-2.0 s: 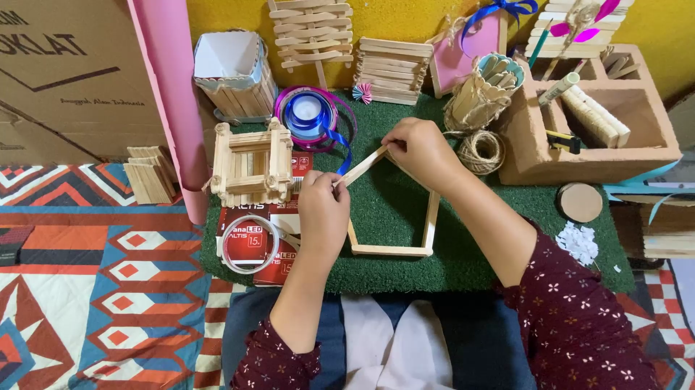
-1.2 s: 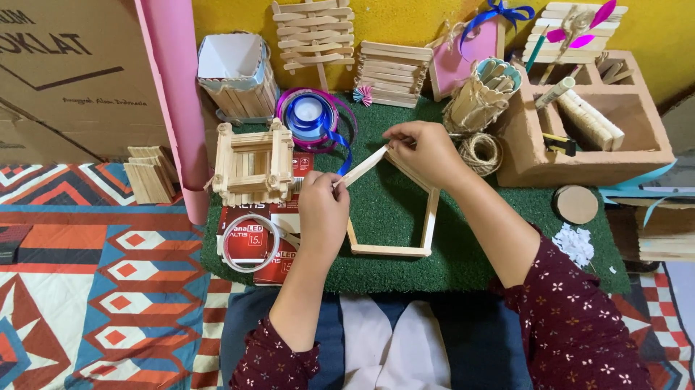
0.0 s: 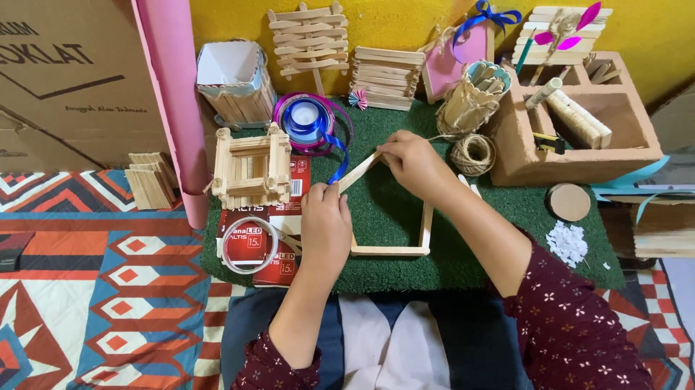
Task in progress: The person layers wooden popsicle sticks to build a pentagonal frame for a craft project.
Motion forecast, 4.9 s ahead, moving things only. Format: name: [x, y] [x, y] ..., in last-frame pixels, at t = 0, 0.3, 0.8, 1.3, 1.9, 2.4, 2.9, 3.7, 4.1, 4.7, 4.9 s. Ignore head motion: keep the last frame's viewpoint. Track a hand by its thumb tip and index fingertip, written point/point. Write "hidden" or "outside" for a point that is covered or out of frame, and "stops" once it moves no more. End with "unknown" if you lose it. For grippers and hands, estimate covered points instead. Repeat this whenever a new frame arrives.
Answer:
wooden popsicle stick: hidden hidden hidden [490, 214] [497, 225] [428, 304] [443, 324] [439, 334] [448, 333] [454, 330] [456, 330]
left hand: [342, 197]/[337, 182] [344, 200]/[336, 185] [346, 201]/[336, 186] [403, 274]/[400, 249] [437, 313]/[441, 281] [434, 293]/[435, 277] [439, 336]/[446, 324] [435, 346]/[443, 331] [441, 348]/[452, 334] [444, 342]/[454, 323] [445, 341]/[457, 318]
right hand: [390, 155]/[379, 151] [393, 161]/[379, 152] [495, 173]/[481, 159] [486, 225]/[484, 217] [501, 233]/[502, 235] [453, 299]/[452, 289] [451, 329]/[456, 304] [444, 338]/[448, 324] [453, 341]/[456, 323] [457, 335]/[469, 320] [458, 337]/[470, 328]

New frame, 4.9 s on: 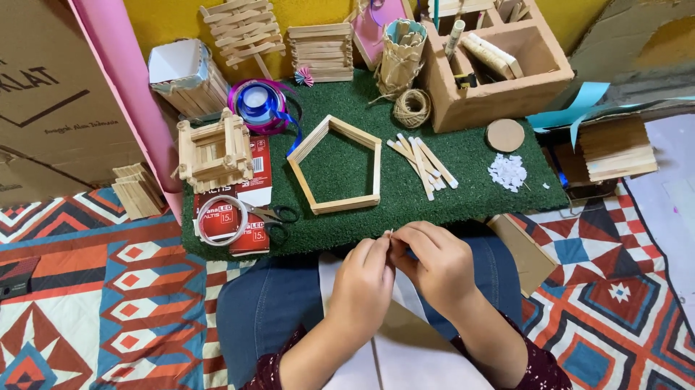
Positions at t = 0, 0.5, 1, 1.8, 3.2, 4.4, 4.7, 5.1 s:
wooden popsicle stick: [389, 245] [387, 262] [379, 258] [373, 243] [347, 246] [360, 256] [361, 255] [349, 234]
left hand: [387, 261]/[391, 237] [389, 248]/[388, 236] [382, 244]/[381, 231] [366, 232]/[366, 224] [384, 237]/[384, 245] [385, 244]/[385, 242] [387, 248]/[384, 244] [368, 232]/[374, 229]
right hand: [391, 249]/[393, 236] [479, 189]/[475, 189] [515, 169]/[515, 166] [507, 166]/[506, 155] [394, 235]/[390, 235] [391, 239]/[394, 231] [396, 241]/[402, 233] [511, 165]/[504, 166]

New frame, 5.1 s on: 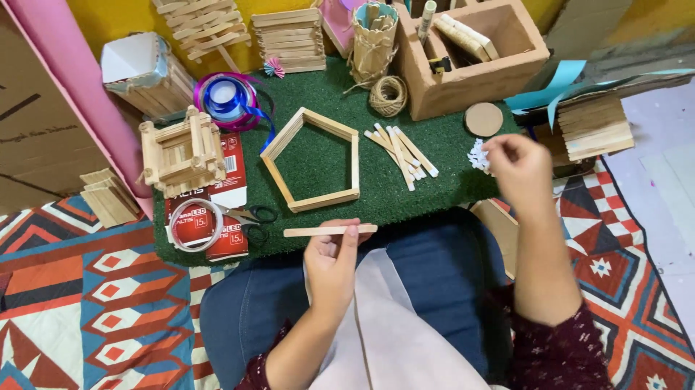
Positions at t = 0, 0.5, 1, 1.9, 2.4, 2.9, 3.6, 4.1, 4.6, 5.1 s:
wooden popsicle stick: [330, 231] [330, 225] [356, 187] [351, 158] [350, 162] stops
left hand: [350, 228]/[356, 223] [353, 223]/[359, 221] [353, 159]/[367, 161] [340, 194]/[335, 179] [352, 194]/[346, 190] [353, 195]/[348, 190] [343, 196]/[348, 186] stops
right hand: [492, 149]/[485, 151] [503, 152]/[500, 146] [421, 165]/[400, 161] [361, 131]/[362, 128] [357, 130]/[354, 134] [352, 137]/[350, 137] [353, 134]/[350, 137] [351, 139]/[350, 139] [359, 132]/[348, 135] [355, 131]/[347, 132]

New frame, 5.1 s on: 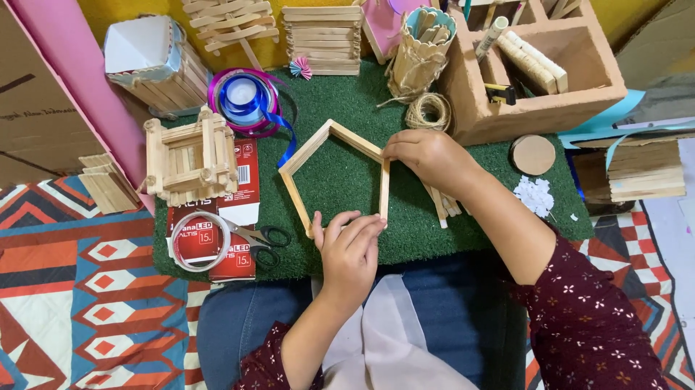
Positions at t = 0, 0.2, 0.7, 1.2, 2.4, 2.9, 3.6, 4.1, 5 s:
wooden popsicle stick: hidden hidden hidden hidden [445, 175] [378, 274] [389, 331] [389, 325] [400, 320]
left hand: [376, 227]/[384, 221] [377, 228]/[385, 222] [374, 228]/[384, 222] [372, 234]/[390, 220] [384, 263]/[395, 234] [385, 284]/[382, 255] [386, 300]/[385, 298] [392, 333]/[393, 321] [401, 334]/[402, 323]
right hand: [393, 152]/[384, 152] [392, 155]/[383, 153] [395, 152]/[385, 152] [400, 147]/[386, 150] [445, 177]/[449, 174] [393, 285]/[393, 285] [391, 305]/[384, 296] [398, 330]/[399, 310] [408, 325]/[410, 314]

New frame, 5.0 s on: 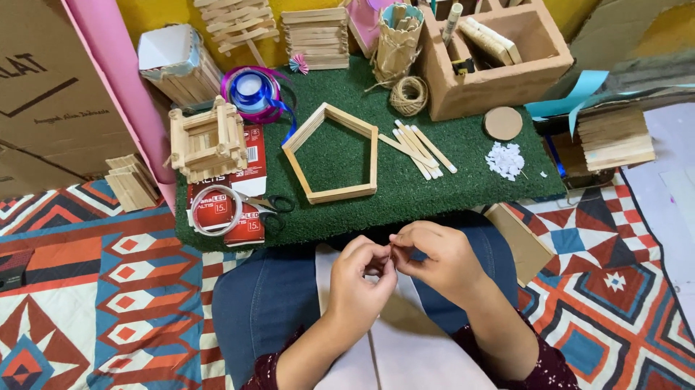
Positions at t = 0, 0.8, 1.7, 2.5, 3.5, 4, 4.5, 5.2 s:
wooden popsicle stick: [390, 255] [393, 257] [385, 289] [394, 260] [387, 249] [387, 236] [371, 223] [357, 237]
left hand: [392, 269]/[391, 257] [392, 268]/[392, 257] [391, 269]/[392, 263] [392, 271]/[398, 260] [378, 232]/[377, 225] [376, 223]/[373, 219] [388, 234]/[386, 227] [390, 232]/[389, 235]
right hand: [397, 260]/[397, 246] [397, 259]/[399, 247] [395, 258]/[396, 245] [398, 258]/[399, 242] [515, 159]/[518, 154] [499, 164]/[498, 154] [401, 248]/[397, 241] [399, 236]/[396, 232]

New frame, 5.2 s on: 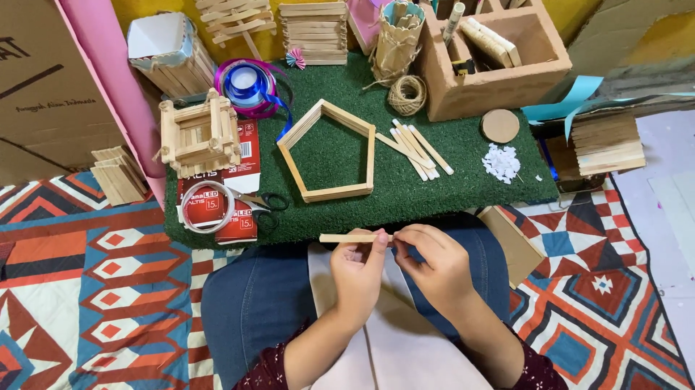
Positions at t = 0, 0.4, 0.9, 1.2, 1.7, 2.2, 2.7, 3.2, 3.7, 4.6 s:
wooden popsicle stick: [355, 238] [364, 249] [357, 247] [362, 256] [363, 253] [357, 244] [355, 251] [368, 272] [367, 272] [353, 257]
left hand: [389, 234]/[388, 237] [392, 245]/[392, 243] [386, 241]/[385, 242] [390, 243]/[387, 251] [392, 247]/[387, 252] [386, 240]/[384, 246] [383, 243]/[381, 246] [395, 252]/[388, 255] [393, 251]/[387, 257] [383, 245]/[377, 251]
right hand: [399, 238]/[396, 234] [399, 254]/[400, 239] [400, 245]/[401, 231] [395, 246]/[399, 235] [406, 247]/[408, 243] [403, 246]/[402, 234] [402, 242]/[399, 230] [396, 247]/[397, 238] stops

